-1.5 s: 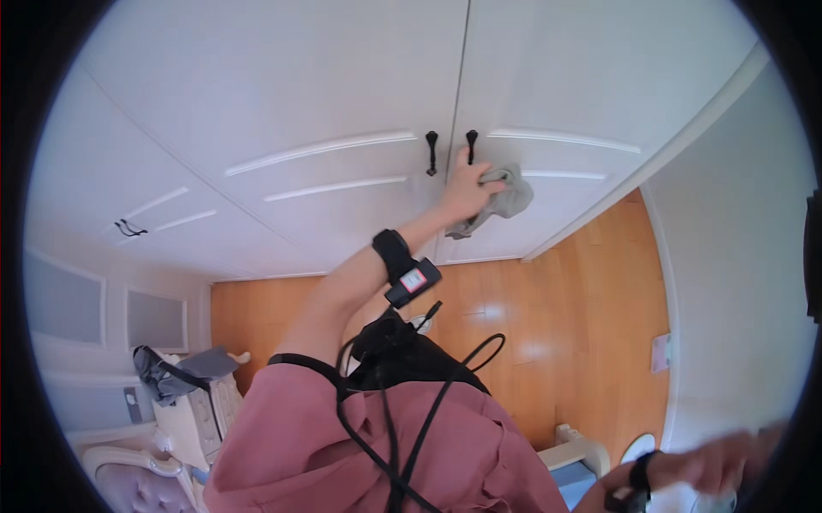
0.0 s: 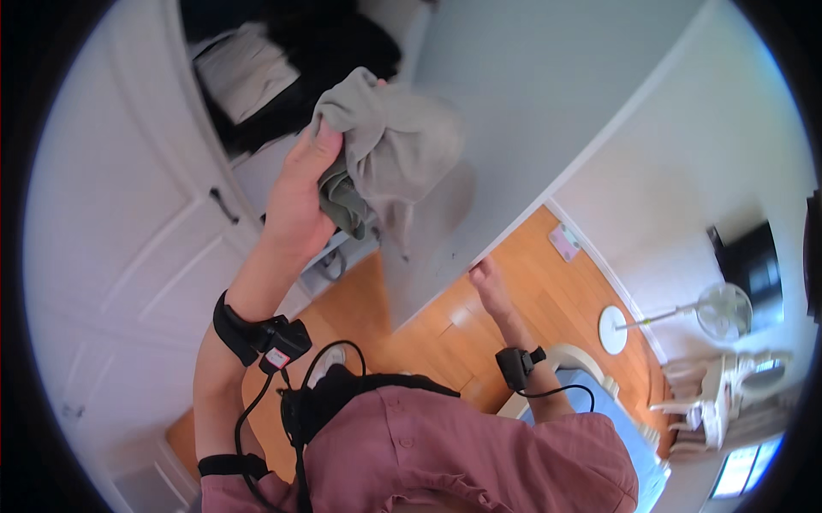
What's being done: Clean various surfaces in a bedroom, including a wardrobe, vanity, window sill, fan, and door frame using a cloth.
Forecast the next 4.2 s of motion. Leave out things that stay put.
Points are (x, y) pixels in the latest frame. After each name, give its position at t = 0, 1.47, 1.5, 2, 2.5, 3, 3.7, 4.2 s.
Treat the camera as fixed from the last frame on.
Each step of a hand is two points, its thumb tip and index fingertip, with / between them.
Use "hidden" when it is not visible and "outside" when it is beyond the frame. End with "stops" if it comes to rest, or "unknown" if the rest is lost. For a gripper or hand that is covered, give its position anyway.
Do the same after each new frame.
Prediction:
gray-green cleaning cloth: (385, 156) (480, 269) (480, 267) (521, 307) (587, 259) (650, 80) (642, 95) (631, 121)
white wardrobe door with black handle: (527, 115) (541, 36) stops
left hand: (329, 114)/(368, 93) (504, 228)/(505, 236) (507, 233)/(509, 242) (537, 294)/(551, 305) (532, 223)/(553, 214) (465, 193)/(481, 184) (439, 180)/(449, 177) (440, 176)/(451, 174)
right hand: (468, 273)/(463, 247) (481, 325)/(493, 322) (479, 326)/(491, 322) (530, 317)/(519, 296) (587, 255)/(590, 238) (678, 90)/(686, 89) (632, 91)/(666, 91) (615, 124)/(641, 118)

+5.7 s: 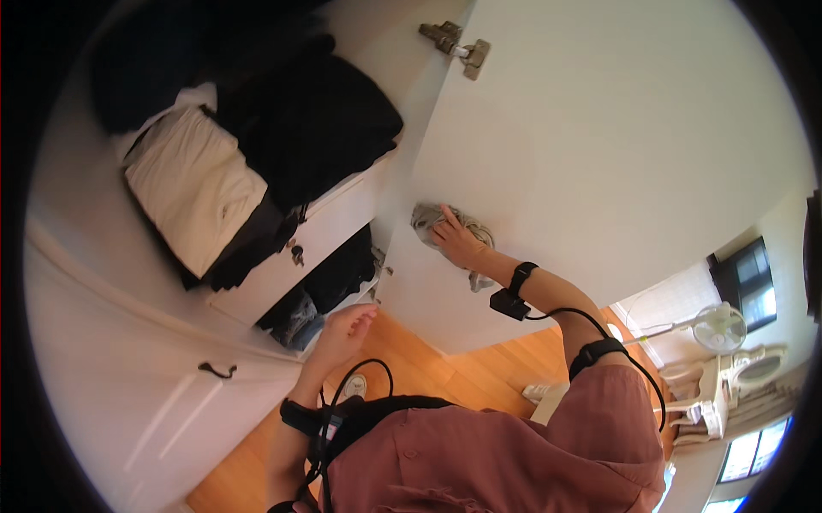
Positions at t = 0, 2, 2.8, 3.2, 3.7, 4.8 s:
gray-green cleaning cloth: (437, 223) (392, 234) (606, 320) (582, 323) (518, 341) (421, 392)
white wardrobe door with black handle: (597, 160) (597, 160) (597, 160) (597, 160) (573, 141) (404, 228)
left hand: (367, 320)/(374, 308) (326, 353)/(328, 342) (474, 316)/(478, 308) (622, 278)/(643, 277) (618, 298)/(637, 290) (412, 376)/(438, 370)
right hand: (444, 237)/(435, 220) (413, 252)/(401, 242) (602, 337)/(606, 326) (572, 325)/(586, 312) (504, 342)/(515, 334) (412, 405)/(427, 379)

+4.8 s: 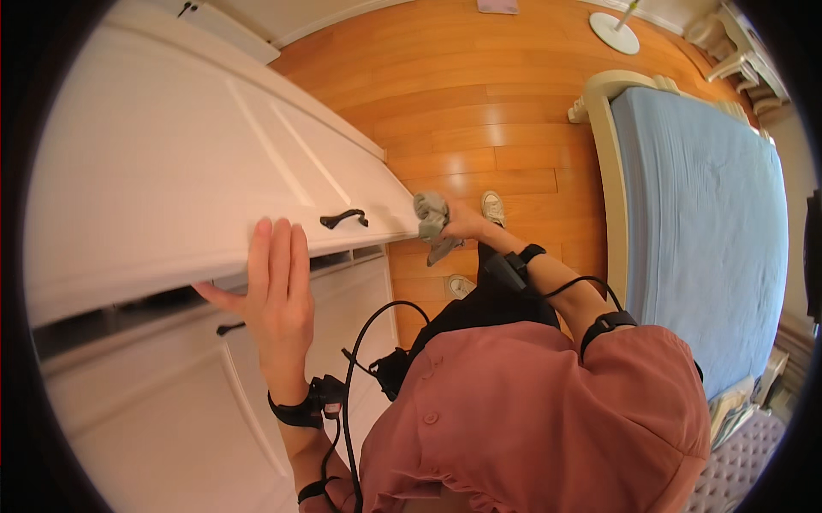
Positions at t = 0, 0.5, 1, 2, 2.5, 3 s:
gray-green cleaning cloth: (433, 218) (488, 186) (475, 171) (298, 270) (386, 228) (660, 225)
white wardrobe door with black handle: (199, 167) (222, 190) (232, 195) (255, 205) (227, 179) (227, 179)
left hand: (285, 256)/(296, 226) (273, 253)/(275, 246) (253, 274)/(195, 336) (264, 285)/(216, 342) (255, 278)/(211, 327) (356, 223)/(340, 201)
right hand: (435, 237)/(428, 201) (484, 202)/(481, 176) (475, 186)/(468, 165) (318, 280)/(299, 288) (399, 218)/(388, 210) (639, 221)/(655, 218)

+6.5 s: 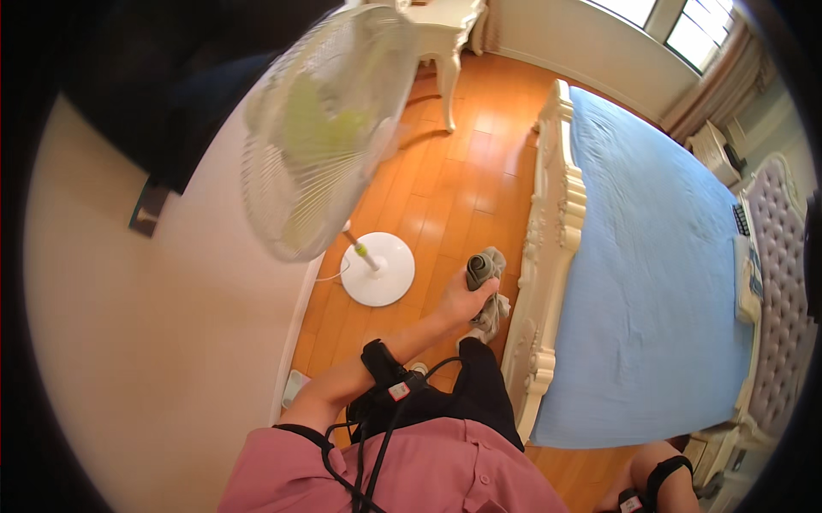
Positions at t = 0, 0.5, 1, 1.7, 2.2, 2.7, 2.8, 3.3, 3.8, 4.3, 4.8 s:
gray-green cleaning cloth: (488, 282) (557, 168) (555, 87) (548, 47) (533, 23) outside outside (448, 9) (431, 20) (435, 21) (460, 1)
left hand: (497, 281)/(495, 274) (565, 165)/(560, 166) (534, 61)/(550, 77) (535, 34)/(530, 43) (520, 12)/(518, 13) outside outside (439, 11)/(432, 12) (445, 39)/(424, 45) (446, 34)/(423, 40) (450, 23)/(441, 33)

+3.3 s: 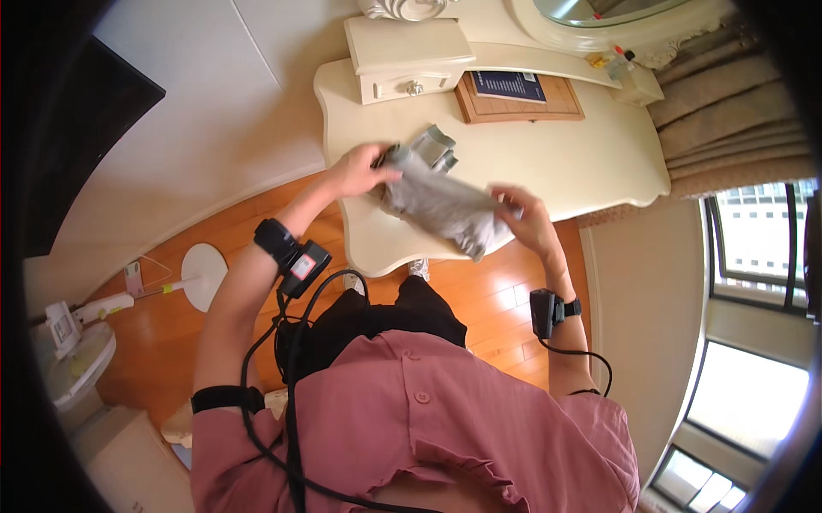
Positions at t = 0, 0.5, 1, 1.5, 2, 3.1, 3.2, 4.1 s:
gray-green cleaning cloth: (437, 195) (420, 161) (420, 172) (583, 164) (465, 204) (619, 181) (627, 181) (579, 98)
left hand: (398, 186)/(400, 166) (362, 232)/(333, 201) (376, 227)/(343, 191) (405, 220)/(393, 205) (374, 224)/(367, 199) (449, 173)/(400, 148) (465, 172)/(415, 147) unknown
right hand: (499, 213)/(496, 190) (387, 173)/(420, 136) (420, 213)/(400, 187) (568, 163)/(584, 155) (472, 236)/(463, 210) (618, 203)/(619, 185) (624, 198)/(625, 180) (568, 97)/(565, 80)

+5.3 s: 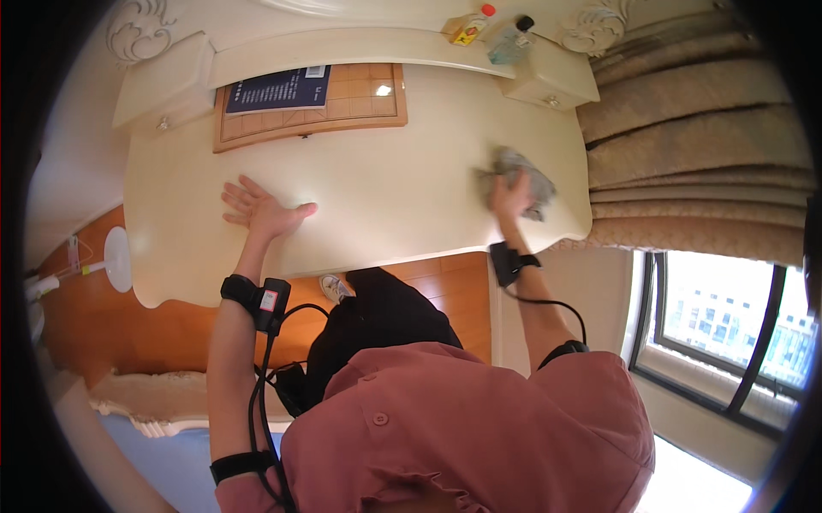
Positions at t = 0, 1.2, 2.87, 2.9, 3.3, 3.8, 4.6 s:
gray-green cleaning cloth: (516, 182) (506, 124) hidden hidden (566, 123) (568, 212) (420, 240)
left hand: (313, 208)/(239, 177) (428, 175)/(356, 149) (421, 198)/(361, 155) (421, 197)/(360, 154) (425, 187)/(364, 147) (345, 244)/(306, 221) (268, 369)/(258, 362)
right hand: (498, 180)/(518, 170) (491, 142)/(492, 118) (548, 76)/(547, 68) (550, 75)/(550, 69) (568, 124)/(576, 122) (559, 219)/(573, 208) (402, 257)/(389, 239)

